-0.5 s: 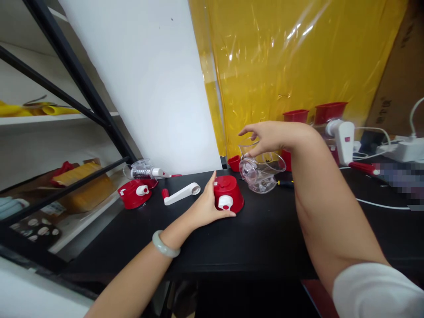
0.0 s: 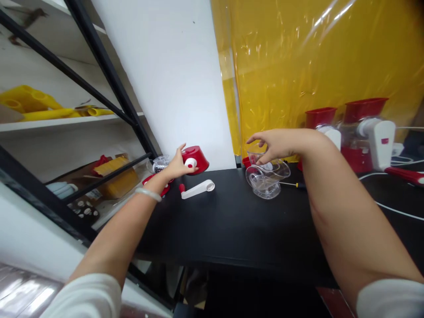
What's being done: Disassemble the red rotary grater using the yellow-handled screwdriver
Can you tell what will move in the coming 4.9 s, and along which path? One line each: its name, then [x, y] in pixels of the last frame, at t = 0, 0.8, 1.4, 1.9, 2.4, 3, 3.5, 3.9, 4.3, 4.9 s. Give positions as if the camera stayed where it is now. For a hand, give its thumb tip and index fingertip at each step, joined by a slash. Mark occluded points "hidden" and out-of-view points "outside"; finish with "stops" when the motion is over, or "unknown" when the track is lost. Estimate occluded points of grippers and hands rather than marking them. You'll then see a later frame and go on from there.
clear plastic grater housing: [265, 176] [260, 178] [256, 179] [229, 169] stops
red grater base with white knob: [195, 161] [187, 173] stops
white crank handle with red grip: [197, 189] [197, 189] [197, 189] [200, 190] [199, 190] [198, 185] [201, 184] [194, 180] [191, 179] [196, 184]
yellow and black screwdriver: [295, 185] [295, 185] [295, 185] [295, 185] [295, 185] [295, 185] [287, 184] [279, 177] [242, 163] [247, 177]
left hand: [198, 170]/[184, 145] [188, 179]/[184, 163] [188, 182]/[184, 167] [208, 192]/[203, 186] [213, 187]/[207, 183] [212, 184]/[215, 179] [212, 182]/[216, 176] [209, 176]/[212, 170] [206, 173]/[204, 169] [210, 176]/[211, 167]
right hand: [257, 163]/[246, 142] [254, 167]/[243, 146] [252, 170]/[239, 150] [231, 165]/[221, 149] [232, 164]/[226, 151] [230, 160]/[226, 145] [304, 192]/[299, 184] [297, 176]/[294, 173] [264, 168]/[261, 162] [265, 183]/[259, 178]

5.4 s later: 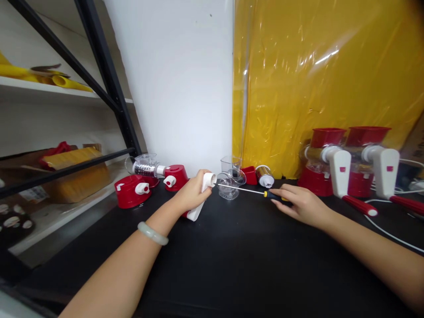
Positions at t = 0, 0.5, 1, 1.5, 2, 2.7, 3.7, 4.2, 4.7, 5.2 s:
yellow and black screwdriver: [266, 193] [265, 195] [266, 194] [267, 188] [265, 186] [267, 184] stops
right hand: [275, 202]/[268, 195] [274, 201]/[269, 197] [275, 202]/[270, 196] [295, 171]/[286, 187] [291, 185]/[294, 177] [299, 173]/[289, 172] [301, 174]/[292, 167] [300, 175]/[290, 172] [298, 175]/[295, 166] [302, 174]/[295, 165]

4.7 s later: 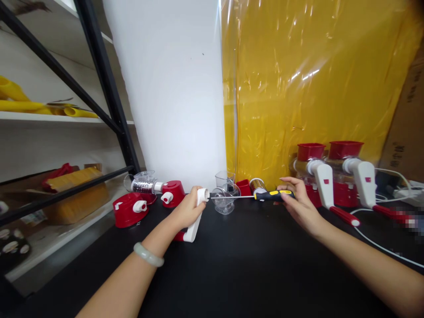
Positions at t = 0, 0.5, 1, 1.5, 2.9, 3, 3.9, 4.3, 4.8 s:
yellow and black screwdriver: [255, 196] [257, 197] [258, 198] [263, 196] stops
right hand: [284, 191]/[282, 182] [287, 189]/[282, 180] [286, 191]/[284, 181] [289, 189]/[289, 180] [293, 190]/[291, 182] unknown

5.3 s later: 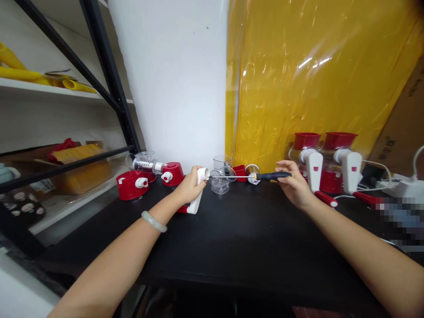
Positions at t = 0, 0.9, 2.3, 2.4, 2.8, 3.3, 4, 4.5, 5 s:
right hand: [277, 173]/[279, 165] [273, 173]/[278, 164] [283, 166]/[277, 167] [282, 163]/[275, 170] [284, 162]/[275, 170] [284, 163]/[275, 169] [278, 171]/[281, 165] stops

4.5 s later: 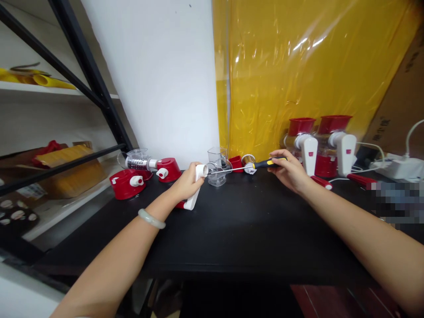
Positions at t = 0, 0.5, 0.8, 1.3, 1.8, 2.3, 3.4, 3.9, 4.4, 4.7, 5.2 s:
white crank handle with red grip: [194, 188] [194, 189] [194, 188] [194, 188] [194, 189] [194, 190] [195, 186] [202, 189] [202, 191] [203, 192] [197, 188]
yellow and black screwdriver: [254, 165] [253, 167] [253, 165] [254, 167] [257, 165] [256, 168] [256, 170] [254, 174] [254, 175] [254, 175] [259, 164]
left hand: [203, 178]/[203, 167] [203, 177]/[202, 167] [202, 177]/[201, 167] [203, 177]/[202, 167] [203, 179]/[203, 168] [204, 181]/[205, 170] [206, 186]/[205, 168] [212, 193]/[216, 177] [212, 196]/[217, 179] [212, 197]/[218, 182] [211, 183]/[210, 170]
right hand: [272, 158]/[274, 156] [271, 157]/[272, 157] [268, 162]/[272, 157] [268, 157]/[272, 162] [272, 155]/[276, 159] [270, 156]/[274, 160] [272, 158]/[275, 161] [269, 160]/[271, 164] [268, 161]/[271, 164] [269, 161]/[271, 164] [279, 154]/[281, 157]

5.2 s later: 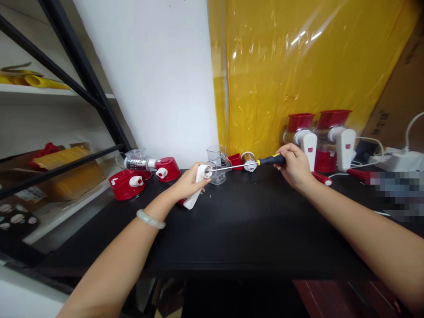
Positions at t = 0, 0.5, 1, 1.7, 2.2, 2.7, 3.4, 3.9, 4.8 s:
white crank handle with red grip: [197, 187] [197, 179] [196, 176] [189, 170] [191, 172] [193, 173] [187, 170] [186, 169] [187, 174]
yellow and black screwdriver: [258, 162] [255, 161] [252, 165] [247, 165] [244, 162] [245, 174] [242, 171] [239, 167] [239, 167]
left hand: [211, 181]/[209, 168] [207, 171]/[200, 158] [201, 168]/[194, 155] [193, 168]/[184, 152] [194, 168]/[186, 154] [195, 171]/[187, 155] [190, 168]/[182, 152] [189, 166]/[181, 151] [193, 166]/[189, 155]
right hand: [278, 150]/[281, 154] [278, 151]/[278, 155] [279, 158]/[279, 159] [275, 162]/[275, 160] [275, 173]/[276, 154] [276, 188]/[287, 180] [277, 181]/[282, 169] [270, 170]/[273, 161] [267, 176]/[271, 162]

